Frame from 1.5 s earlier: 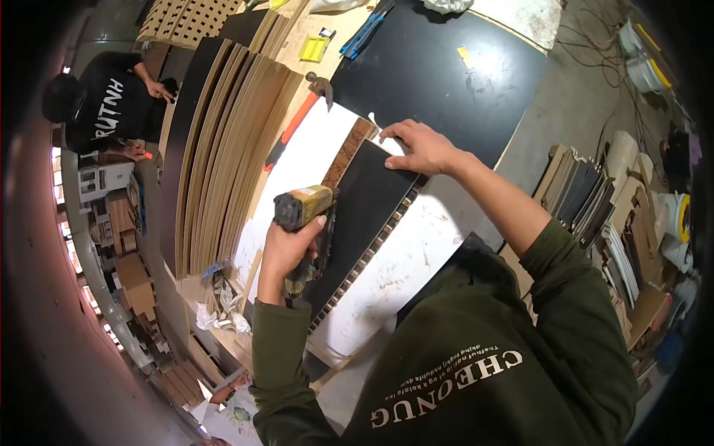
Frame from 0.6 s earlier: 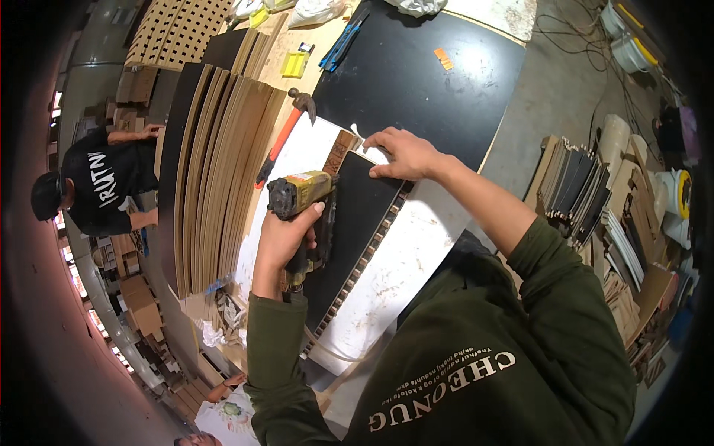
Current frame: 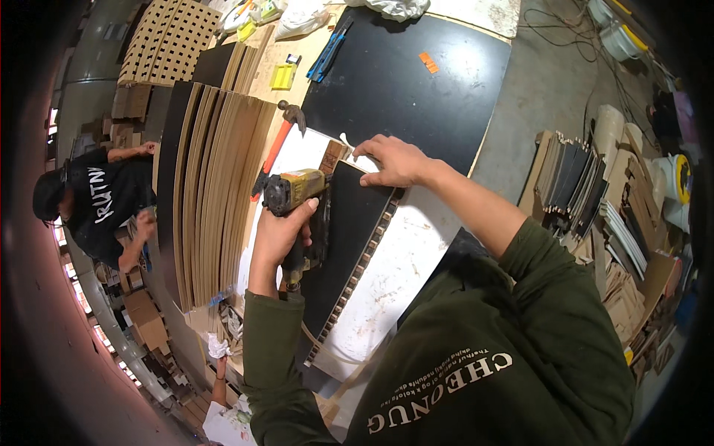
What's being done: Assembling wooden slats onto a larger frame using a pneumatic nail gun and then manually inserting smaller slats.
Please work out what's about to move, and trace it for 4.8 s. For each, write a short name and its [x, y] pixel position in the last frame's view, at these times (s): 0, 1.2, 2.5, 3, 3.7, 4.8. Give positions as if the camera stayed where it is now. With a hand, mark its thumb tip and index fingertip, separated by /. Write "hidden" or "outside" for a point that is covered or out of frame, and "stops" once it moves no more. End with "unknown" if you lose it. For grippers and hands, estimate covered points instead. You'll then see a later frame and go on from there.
yellow pneumatic nail gun: [299, 207] [284, 384] [299, 380] [300, 375] [299, 372] [298, 370]
left hand: [314, 200]/[311, 208] [290, 384]/[289, 379] [304, 378]/[304, 375] [305, 374]/[305, 371] [307, 371]/[305, 367] [306, 370]/[303, 365]
right hand: [364, 184]/[358, 155] [404, 151]/[402, 136] stops

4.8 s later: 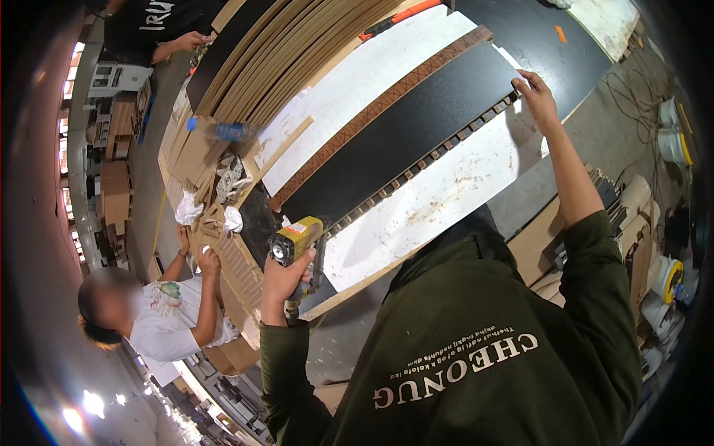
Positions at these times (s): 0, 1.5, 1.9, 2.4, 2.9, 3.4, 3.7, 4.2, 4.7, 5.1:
yellow pneumatic nail gun: [298, 250] [319, 231] [329, 220] [312, 240] [335, 323] [310, 291] [308, 249] [302, 246] [309, 242] [342, 224]
left hand: [312, 252]/[306, 248] [337, 234]/[329, 230] [346, 222]/[339, 222] [329, 242]/[323, 240] [345, 322]/[340, 317] [324, 290]/[319, 284] [321, 250]/[318, 248] [316, 247]/[313, 245] [324, 247]/[318, 247] [360, 225]/[351, 223]
right hand: [512, 79]/[515, 73] [509, 80]/[511, 75] [508, 81]/[509, 77] [509, 87]/[515, 77] [356, 239]/[336, 204] [398, 144]/[388, 114] [426, 100]/[429, 68] unknown

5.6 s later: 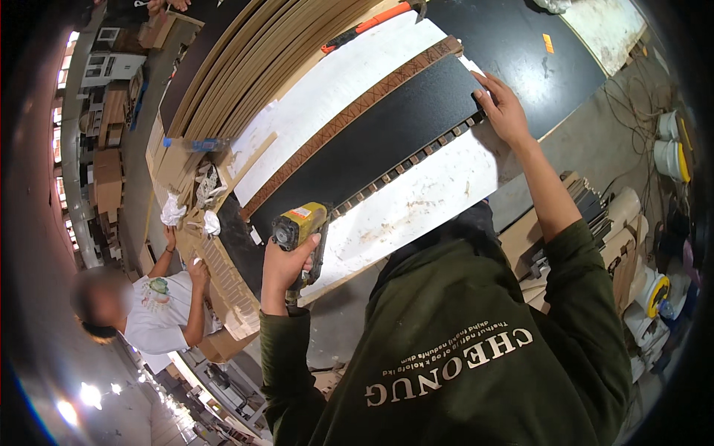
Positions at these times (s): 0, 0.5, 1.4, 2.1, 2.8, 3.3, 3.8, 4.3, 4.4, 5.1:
yellow pneumatic nail gun: [301, 234] [298, 233] [316, 216] [328, 204] [338, 189] [347, 178] [354, 171] [361, 160] [365, 155] [389, 137]
left hand: [317, 237]/[311, 235] [317, 233]/[310, 233] [335, 218]/[327, 214] [349, 208]/[337, 204] [359, 196]/[346, 190] [368, 188]/[353, 178] [377, 180]/[360, 169] [385, 171]/[366, 162] [389, 166]/[370, 159] [413, 149]/[392, 141]

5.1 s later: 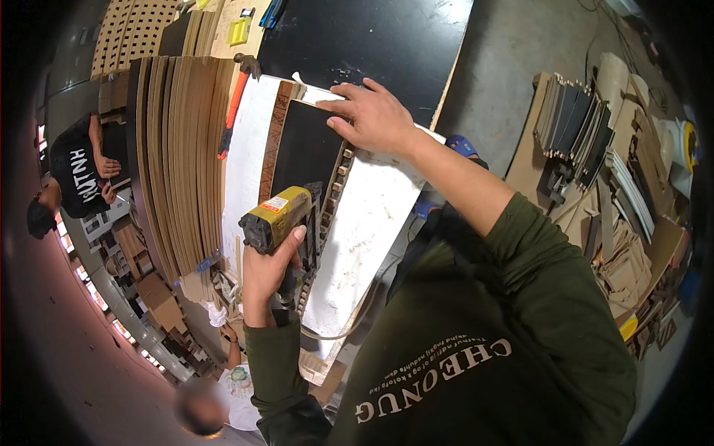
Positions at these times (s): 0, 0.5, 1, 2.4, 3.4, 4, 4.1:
yellow pneumatic nail gun: [281, 229] [278, 218] [282, 203] [273, 230] [263, 331] [289, 326] [305, 333]
left hand: [300, 229]/[292, 222] [300, 217]/[291, 212] [306, 201]/[297, 202] [286, 229]/[284, 220] [317, 341]/[288, 340] [314, 344]/[308, 331] [324, 358]/[325, 348]
right hand: [333, 121]/[322, 104] [333, 118]/[320, 107] [339, 116]/[325, 109] [346, 107]/[332, 92] [296, 352]/[300, 339] [307, 349]/[314, 346] [316, 344]/[323, 339]

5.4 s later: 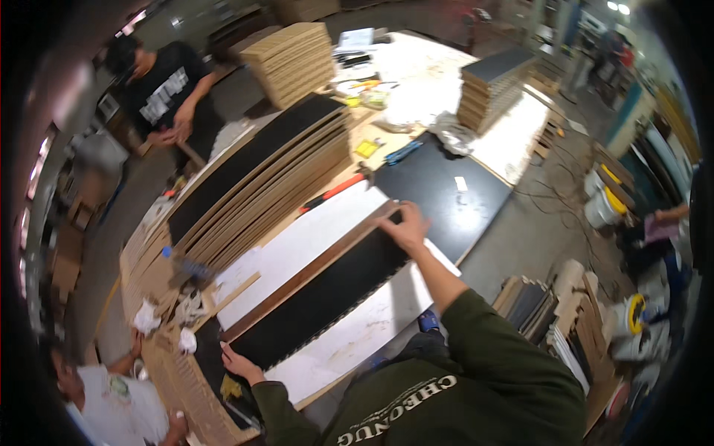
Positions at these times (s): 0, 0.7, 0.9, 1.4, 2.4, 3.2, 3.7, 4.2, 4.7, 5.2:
long black panel with wooden slats: [326, 297] [357, 339] [359, 339] [361, 335] [354, 347] [378, 315] [382, 311] [396, 296] [445, 117] [481, 70]
left hand: [219, 346]/[223, 346] [294, 396]/[275, 392] [320, 378]/[290, 375] [356, 370]/[330, 354] [311, 401]/[282, 391] [274, 394]/[275, 397] [272, 389]/[274, 394] [281, 388]/[281, 394] [367, 214]/[348, 200] [429, 91]/[416, 88]
right hand: [380, 221]/[396, 209] [435, 275]/[439, 254] [400, 309]/[417, 269] [374, 348]/[371, 310] [410, 297]/[412, 269] [435, 277]/[442, 269] [441, 281]/[446, 273] [474, 254]/[474, 249] [503, 102]/[482, 99] [511, 181]/[508, 175]

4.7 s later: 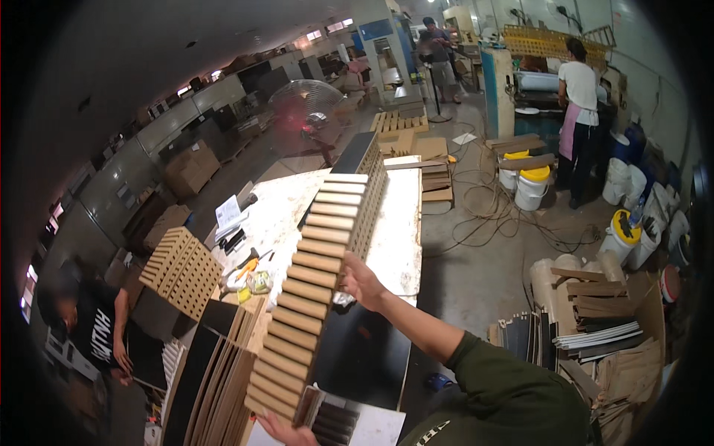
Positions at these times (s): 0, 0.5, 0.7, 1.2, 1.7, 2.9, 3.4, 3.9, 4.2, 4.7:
long black panel with wooden slats: [309, 292] [335, 192] [339, 183] [342, 173] [343, 178] hidden hidden hidden hidden hidden
left hand: [285, 421]/[267, 415] [289, 267]/[281, 266] [299, 250]/[286, 250] [312, 228]/[303, 239] [316, 230]/[305, 230] outside unknown
right hand: [345, 251]/[331, 252] [416, 289]/[412, 282] [453, 308]/[449, 307] [462, 287]/[458, 285] [449, 309]/[444, 306] outside outside unknown

